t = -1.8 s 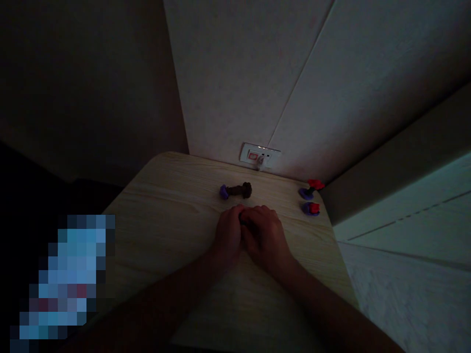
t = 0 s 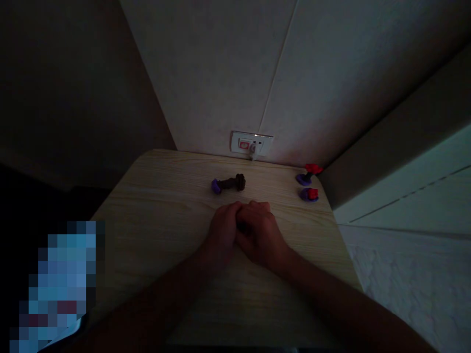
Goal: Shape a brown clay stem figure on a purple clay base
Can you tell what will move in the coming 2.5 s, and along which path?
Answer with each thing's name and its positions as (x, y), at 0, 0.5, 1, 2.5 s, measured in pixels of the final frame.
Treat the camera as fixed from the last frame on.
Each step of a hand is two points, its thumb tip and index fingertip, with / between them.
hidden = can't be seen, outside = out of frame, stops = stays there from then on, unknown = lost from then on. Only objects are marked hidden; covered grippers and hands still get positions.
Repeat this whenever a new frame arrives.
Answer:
dark brown clay lump: (241, 226) (235, 215) (242, 218) (236, 225)
right hand: (234, 226)/(239, 234) (235, 223)/(234, 210) (239, 225)/(234, 221) (232, 230)/(232, 222)

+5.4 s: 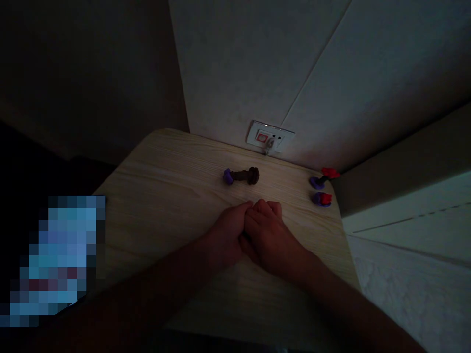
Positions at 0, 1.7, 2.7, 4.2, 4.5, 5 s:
dark brown clay lump: hidden (248, 216) (247, 223) (253, 204) (264, 199) (264, 195)
right hand: (239, 231)/(241, 236) (249, 231)/(252, 214) (246, 236)/(244, 215) (248, 220)/(253, 191) (261, 208)/(260, 189) (272, 201)/(265, 184)

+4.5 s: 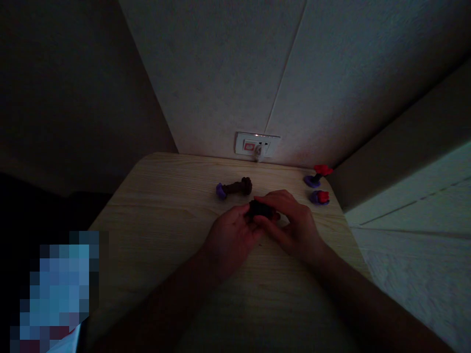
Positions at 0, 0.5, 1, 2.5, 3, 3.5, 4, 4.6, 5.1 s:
dark brown clay lump: (259, 210) (258, 205) (260, 207) (229, 222) (245, 224) (244, 232) (251, 225) (241, 221) (235, 226)
left hand: (250, 204)/(263, 201) (260, 206)/(265, 201) (248, 196)/(256, 201) (228, 187)/(225, 208) (244, 196)/(264, 199) (248, 203)/(257, 212) (257, 200)/(258, 215) (240, 197)/(253, 210) (241, 197)/(241, 219)
right hand: (257, 219)/(253, 200) (267, 210)/(257, 195) (263, 209)/(260, 197) (268, 231)/(267, 236) (248, 239)/(243, 218) (246, 239)/(238, 226) (250, 227)/(251, 228) (245, 232)/(241, 218) (237, 238)/(232, 228)

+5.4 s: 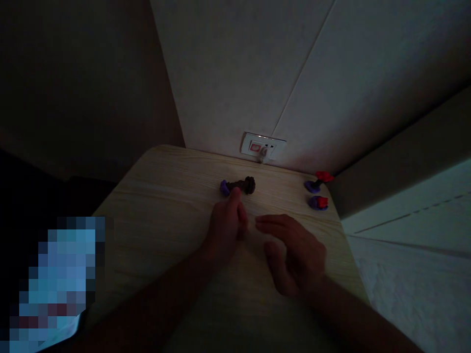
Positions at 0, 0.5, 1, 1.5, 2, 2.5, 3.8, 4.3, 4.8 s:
right hand: (259, 246)/(246, 235) (277, 213)/(263, 206) (235, 222)/(241, 177) (200, 227)/(206, 185) (212, 233)/(218, 191) (223, 212)/(214, 190) unknown

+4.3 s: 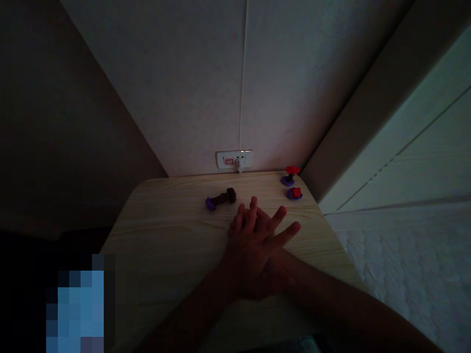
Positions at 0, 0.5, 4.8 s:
right hand: (211, 232)/(239, 199) (230, 201)/(226, 224) (203, 271)/(190, 224)

